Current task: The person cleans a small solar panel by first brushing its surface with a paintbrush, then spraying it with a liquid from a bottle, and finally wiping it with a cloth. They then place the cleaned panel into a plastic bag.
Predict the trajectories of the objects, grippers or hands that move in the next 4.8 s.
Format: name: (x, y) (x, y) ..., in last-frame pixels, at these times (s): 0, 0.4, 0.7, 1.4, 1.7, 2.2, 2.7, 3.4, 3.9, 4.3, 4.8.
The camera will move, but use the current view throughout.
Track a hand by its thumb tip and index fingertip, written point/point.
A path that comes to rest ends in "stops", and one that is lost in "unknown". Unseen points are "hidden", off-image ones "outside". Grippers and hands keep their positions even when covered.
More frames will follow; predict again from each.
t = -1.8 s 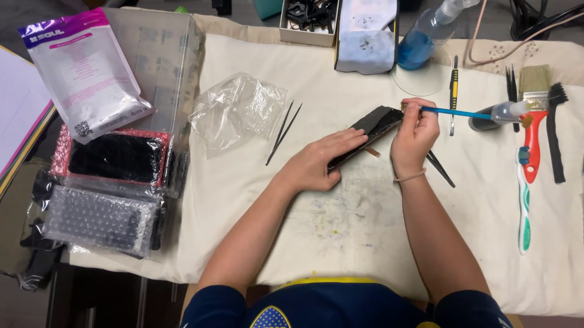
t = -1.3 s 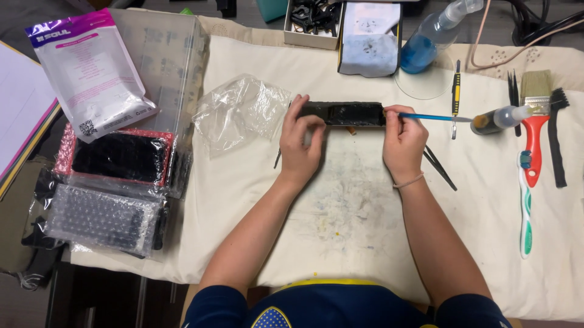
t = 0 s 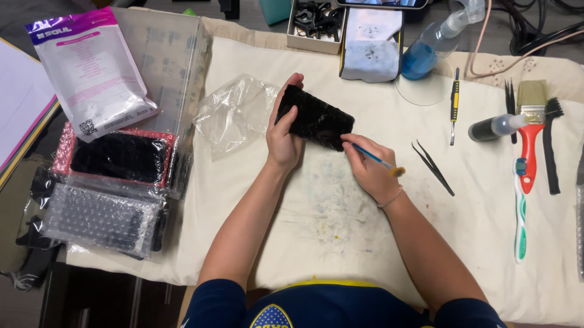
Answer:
black phone screen panel: (315, 118) (323, 140) (338, 145) (343, 140) stops
thin blue paintbrush: (374, 159) (461, 140) (453, 144) (453, 147) (445, 138) (436, 163) (419, 182) (417, 183) (446, 161) (460, 140) (457, 151)
left hand: (296, 106)/(293, 76) (333, 162)/(350, 114) (323, 159)/(362, 124) (328, 140)/(367, 125) (329, 141)/(365, 123) (326, 143)/(363, 123) (305, 173)/(361, 124) (310, 161)/(360, 121) (317, 158)/(362, 123) (319, 160)/(366, 123) (322, 160)/(364, 123)
right hand: (346, 143)/(340, 138) (372, 127)/(362, 127) (362, 132)/(356, 130) (366, 129)/(357, 131) (360, 134)/(353, 137) (351, 144)/(344, 145) (339, 159)/(332, 158) (339, 158)/(331, 156) (362, 137)/(351, 138) (377, 125)/(367, 126) (373, 128)/(363, 128)

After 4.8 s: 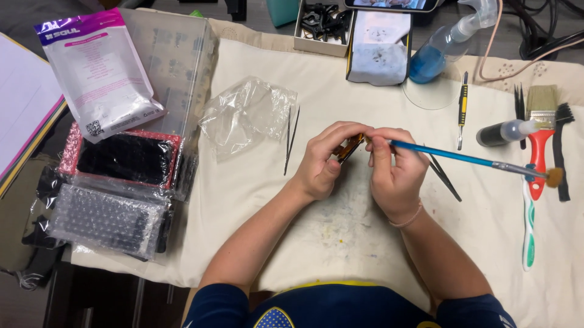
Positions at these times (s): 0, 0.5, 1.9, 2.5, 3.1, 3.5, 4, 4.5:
thin blue paintbrush: (467, 159) (453, 166) (426, 202) (445, 177) (454, 181) (466, 163) (445, 184) (428, 191)
right hand: (381, 133)/(371, 134) (362, 147)/(353, 148) (350, 161)/(341, 159) (358, 153)/(348, 154) (374, 139)/(365, 140) (381, 134)/(371, 135) (357, 153)/(349, 153) (344, 166)/(335, 165)

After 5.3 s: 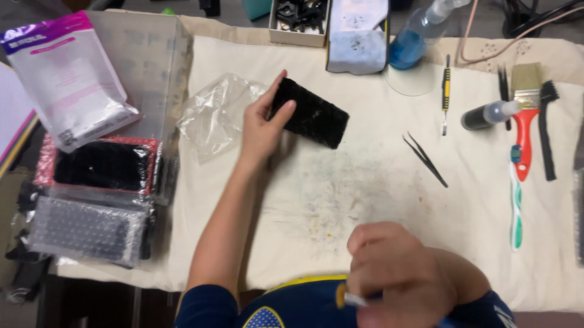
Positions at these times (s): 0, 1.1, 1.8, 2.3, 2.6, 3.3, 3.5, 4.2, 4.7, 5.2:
black phone screen panel: (308, 113) (355, 127) (357, 129) (356, 129) (358, 126) stops
thin blue paintbrush: (379, 302) (481, 125) (459, 117) (458, 114) (433, 128) (421, 133) (417, 138) (394, 159) (374, 174) (393, 161)
left hand: (293, 102)/(283, 74) (337, 142)/(351, 126) (340, 142)/(358, 126) (339, 141)/(358, 125) (339, 141)/(358, 124) (340, 142)/(358, 124) (341, 142)/(357, 126) (341, 146)/(358, 126) stops
right hand: (362, 323)/(369, 317) (420, 109)/(411, 106) (403, 106)/(399, 105) (397, 110)/(391, 110) (379, 118)/(375, 120) (364, 127)/(360, 125) (360, 131)/(358, 130) (341, 146)/(339, 142) (327, 159)/(325, 155) (341, 148)/(338, 144)

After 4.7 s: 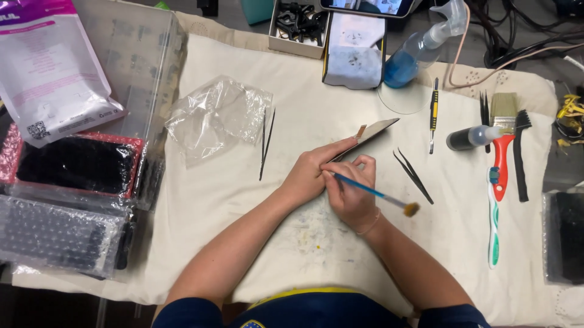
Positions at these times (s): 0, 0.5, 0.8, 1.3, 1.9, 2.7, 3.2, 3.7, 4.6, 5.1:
thin blue paintbrush: (370, 190) (388, 178) (408, 165) (418, 161) (423, 160) (441, 148) (456, 140) (466, 140) (451, 142) (429, 151)
left hand: (340, 161)/(357, 141) (336, 160)/(358, 141) (340, 155)/(358, 141) (340, 155)/(358, 140) (340, 155)/(359, 140) (340, 154)/(359, 140) (341, 155)/(359, 141) (340, 156)/(359, 142) (337, 157)/(338, 122) (338, 154)/(357, 140)
right hand: (323, 172)/(322, 167) (338, 161)/(335, 157) (355, 152)/(351, 148) (365, 147)/(360, 146) (370, 143)/(365, 143) (388, 132)/(381, 135) (398, 127)/(390, 128) (410, 125)/(401, 126) (395, 125)/(388, 127) (372, 138)/(368, 140)

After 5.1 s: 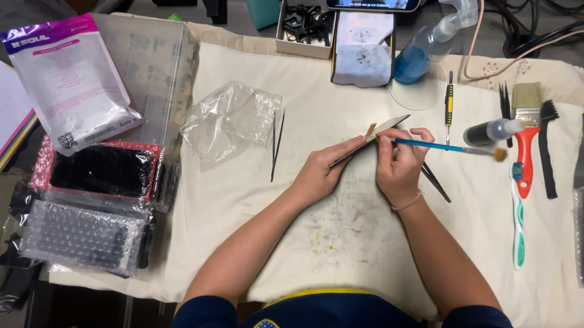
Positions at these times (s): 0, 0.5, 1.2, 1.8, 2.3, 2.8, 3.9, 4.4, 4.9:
thin blue paintbrush: (443, 147) (425, 160) (405, 178) (399, 184) (387, 185) (391, 183) (424, 163) (447, 150) (482, 131)
right hand: (384, 135)/(380, 138) (370, 145)/(367, 146) (352, 158)/(351, 156) (350, 162)/(344, 154) (341, 166)/(336, 161) (347, 165)/(340, 160) (371, 146)/(364, 145) (393, 131)/(385, 132) (421, 115)/(411, 118)

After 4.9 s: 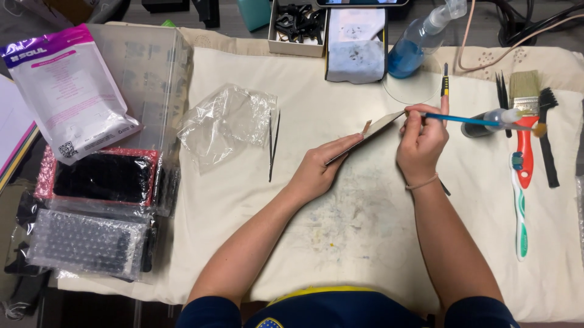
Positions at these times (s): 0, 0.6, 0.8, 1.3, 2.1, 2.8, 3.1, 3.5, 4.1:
black phone screen panel: (365, 137) (364, 136) (364, 136) (366, 135) (366, 136) (362, 133) (355, 125) (333, 146) (318, 153)
thin blue paintbrush: (478, 122) (457, 127) (444, 137) (423, 144) (396, 159) (397, 206) (390, 155) (360, 183) (450, 162)
left hand: (345, 150)/(363, 136) (345, 150)/(363, 134) (346, 150)/(364, 135) (344, 149)/(362, 134) (344, 154)/(360, 136) (346, 151)/(357, 133) (333, 147)/(344, 127) (342, 161)/(334, 105) (306, 186)/(339, 125)
right hand: (416, 109)/(407, 112) (398, 119)/(391, 122) (388, 126)/(383, 129) (369, 136)/(365, 138) (343, 156)/(342, 154) (345, 167)/(339, 160) (388, 122)/(407, 128) (360, 127)/(382, 132) (361, 133)/(358, 133)

